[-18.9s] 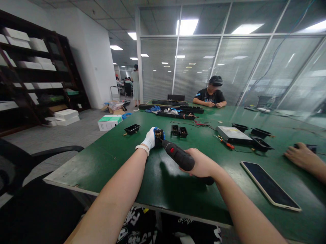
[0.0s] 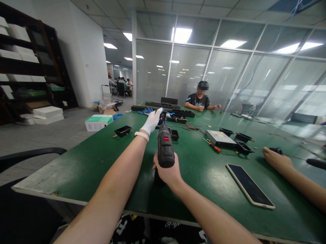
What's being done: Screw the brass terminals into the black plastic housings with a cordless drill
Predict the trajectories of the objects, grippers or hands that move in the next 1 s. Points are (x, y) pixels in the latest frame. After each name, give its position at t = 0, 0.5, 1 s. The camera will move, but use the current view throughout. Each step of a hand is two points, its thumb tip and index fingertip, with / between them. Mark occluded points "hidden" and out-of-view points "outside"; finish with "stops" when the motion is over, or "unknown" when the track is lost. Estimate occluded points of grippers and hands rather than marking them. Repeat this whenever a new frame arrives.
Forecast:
right hand: (153, 158)/(156, 158) (152, 158)/(156, 158) (158, 155)/(159, 156)

